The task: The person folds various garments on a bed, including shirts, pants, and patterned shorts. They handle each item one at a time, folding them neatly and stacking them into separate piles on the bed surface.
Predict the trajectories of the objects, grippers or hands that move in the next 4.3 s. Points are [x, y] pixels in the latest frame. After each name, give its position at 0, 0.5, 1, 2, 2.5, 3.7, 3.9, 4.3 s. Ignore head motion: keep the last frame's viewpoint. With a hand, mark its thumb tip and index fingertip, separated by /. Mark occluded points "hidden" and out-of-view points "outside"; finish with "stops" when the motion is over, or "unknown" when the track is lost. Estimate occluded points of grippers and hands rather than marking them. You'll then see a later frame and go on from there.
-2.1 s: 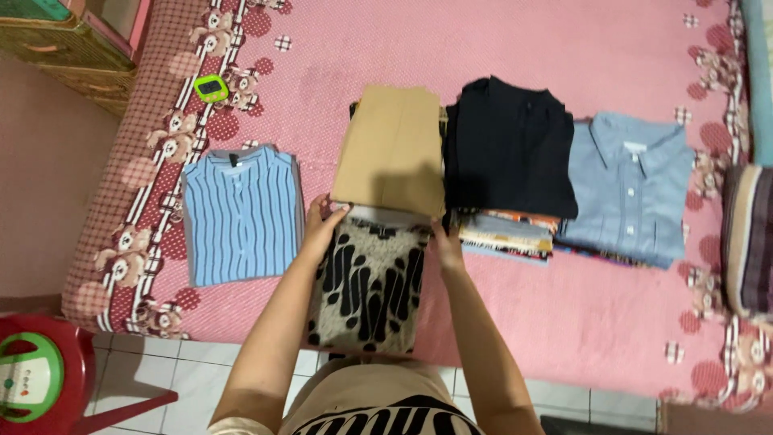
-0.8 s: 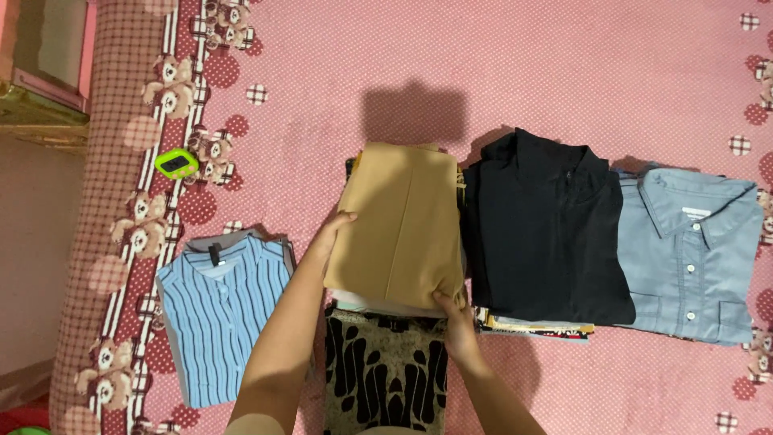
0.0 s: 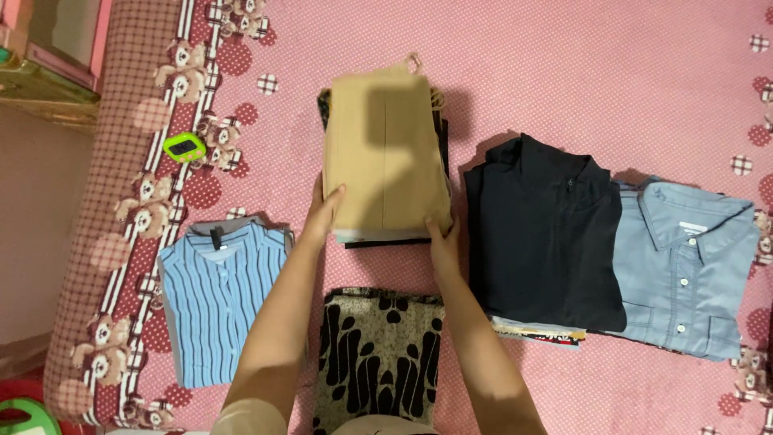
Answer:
folded beige and black patterned garment: [379, 358] [383, 353] [371, 333] [380, 316] [383, 318] [390, 324] stops
left hand: [345, 185]/[319, 173] [346, 330]/[320, 307] [332, 312]/[299, 284] [340, 386]/[331, 363] [359, 283]/[354, 264] [448, 318]/[445, 295] [451, 303]/[448, 288] [471, 283]/[466, 280]
right hand: [427, 215]/[457, 217] [421, 340]/[438, 309] [410, 315]/[422, 279] [423, 355]/[440, 328] [430, 263]/[438, 246] [553, 326]/[552, 336] [561, 329]/[572, 328] [570, 315]/[566, 310]

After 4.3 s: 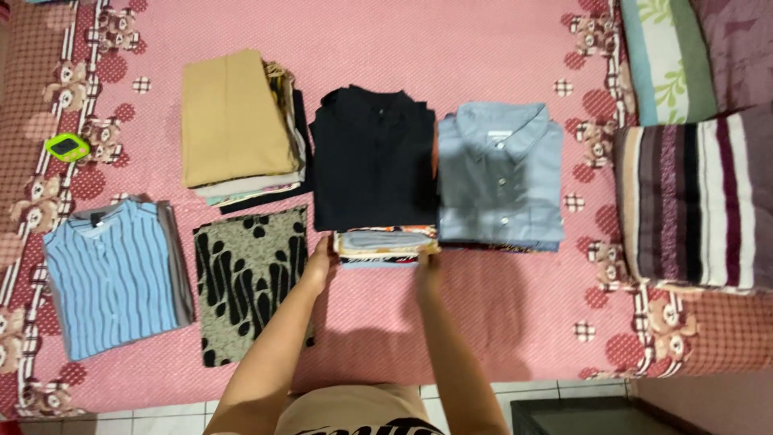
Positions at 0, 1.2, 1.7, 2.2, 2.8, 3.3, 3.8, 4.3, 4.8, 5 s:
stack of folded multicolored clothes: [378, 187] [379, 188] [383, 182] [365, 139] [355, 128] [357, 139] stops
black collared shirt: [374, 161] [377, 160] [382, 159] [355, 117] [346, 104] [345, 112] [359, 194] [361, 242] [338, 285] [335, 291]
left hand: [327, 235]/[334, 239] [322, 137]/[333, 146] [326, 135]/[333, 145] [326, 113]/[317, 138] [313, 165]/[300, 158] [313, 171]/[309, 178] [310, 275]/[308, 232] [308, 327]/[306, 267] [272, 338]/[261, 319] [259, 338]/[250, 318]
right hand: [423, 249]/[425, 248] [448, 181]/[440, 200] [458, 177]/[439, 177] [413, 133]/[429, 143] [407, 141]/[414, 135] [404, 151]/[414, 155] [423, 209]/[414, 199] [393, 262]/[402, 248] [368, 316]/[377, 305] [359, 326]/[366, 314]

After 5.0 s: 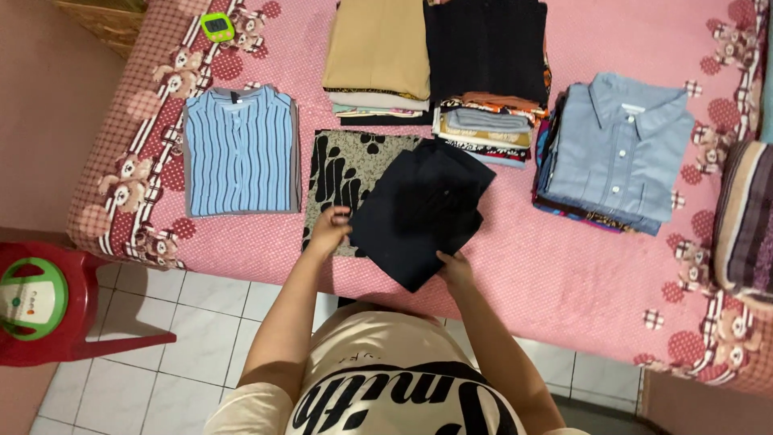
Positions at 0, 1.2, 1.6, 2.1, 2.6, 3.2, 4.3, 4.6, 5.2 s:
black collared shirt: [420, 214] [381, 196] [382, 203] [352, 198] [331, 191] [333, 186] [358, 194] [355, 197] [363, 192]
left hand: [350, 230]/[346, 210] [406, 247]/[404, 237] [377, 223]/[373, 215] [263, 220]/[262, 222] [229, 222]/[228, 226] [302, 220]/[285, 204] [442, 208]/[426, 190] [448, 208]/[441, 203] [474, 208]/[476, 201]
right hand: [435, 251]/[441, 246] [412, 159]/[417, 148] [410, 157]/[414, 156] [309, 135]/[311, 126] [329, 164]/[329, 157] [457, 202]/[474, 192] [485, 194]/[483, 192] [493, 195]/[491, 190] [508, 197]/[510, 182]

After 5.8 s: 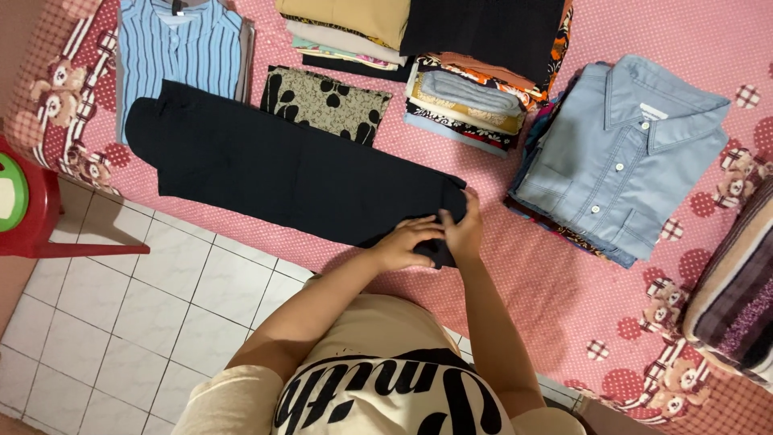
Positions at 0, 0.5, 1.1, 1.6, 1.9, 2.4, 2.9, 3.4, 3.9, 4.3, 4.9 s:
black collared shirt: [298, 173] [301, 177] [301, 177] [299, 185] [302, 182] [289, 179] [302, 186] [302, 176] [301, 175] [273, 162] [276, 164]
left hand: [430, 265]/[442, 238] [358, 207]/[360, 185] [239, 154]/[229, 141] [176, 94]/[171, 101] [166, 93]/[168, 101] [171, 98]/[155, 85] [322, 221]/[327, 212] [381, 246]/[388, 236] [393, 235]/[397, 222] [360, 190]/[353, 182] [384, 257]/[383, 228]
right hand: [439, 210]/[466, 191] [408, 217]/[418, 190] [354, 209]/[363, 191] [249, 216]/[248, 188] [259, 211]/[248, 184] [248, 211]/[248, 184] [423, 218]/[445, 207] [443, 219]/[461, 220] [431, 215]/[455, 206] [391, 193]/[399, 181] [415, 187]/[400, 174]

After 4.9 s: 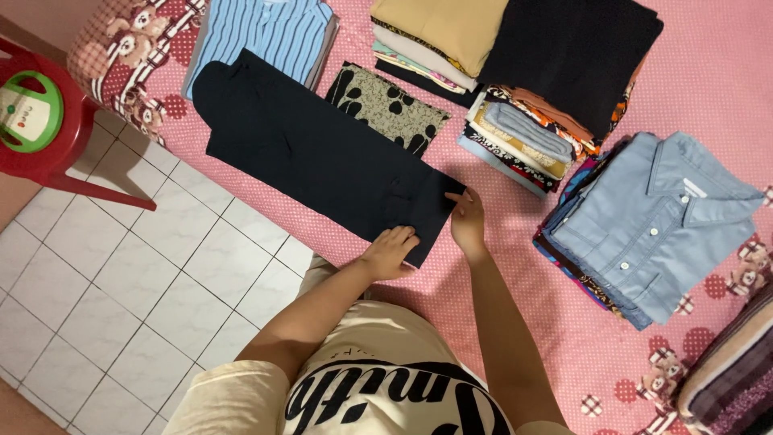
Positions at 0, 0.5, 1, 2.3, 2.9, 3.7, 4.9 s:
black collared shirt: [326, 157] [326, 156] [307, 144] [283, 135] [223, 147] [246, 137] [270, 62]
left hand: [411, 271]/[417, 243] [401, 242]/[406, 232] [339, 195]/[338, 188] [233, 158]/[237, 156] [224, 166]/[229, 152] [186, 132]/[194, 113] [199, 43]/[209, 44]
right hand: [456, 211]/[446, 196] [455, 209]/[449, 193] [392, 149]/[393, 131] [214, 167]/[200, 119] [227, 164]/[222, 129] [295, 122]/[295, 121] [298, 99]/[322, 111]

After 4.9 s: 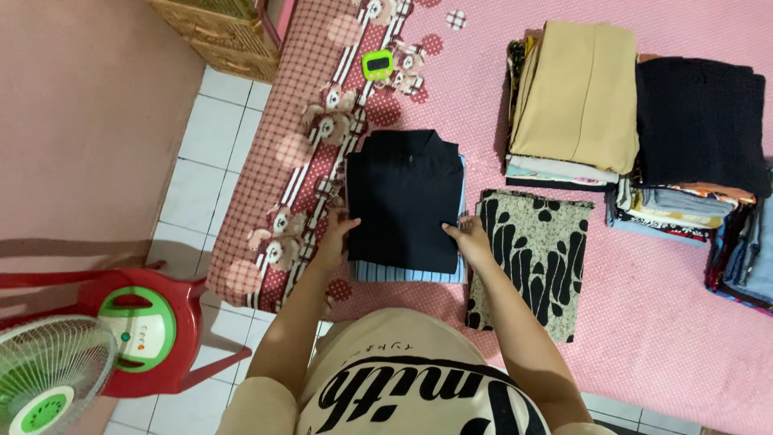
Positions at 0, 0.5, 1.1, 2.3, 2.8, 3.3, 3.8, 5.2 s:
black collared shirt: [405, 202] [402, 199] [403, 205] [400, 222] stops
plain black folded garment: [700, 123] [700, 123] [700, 123] [700, 123] [700, 123] [700, 123] [700, 123] [695, 202]
left hand: [364, 218]/[344, 207] [369, 252]/[348, 245] [364, 251]/[355, 251] [399, 261]/[381, 230] [435, 284]/[418, 253] [563, 296]/[545, 254] [655, 248]/[635, 208] [625, 245]/[619, 201]
right hand: [441, 226]/[456, 224] [457, 232]/[463, 237] [455, 252]/[468, 247] [419, 266]/[431, 237] [479, 290]/[503, 260] [576, 291]/[605, 261] [657, 258]/[696, 224] [738, 257]/[746, 224]

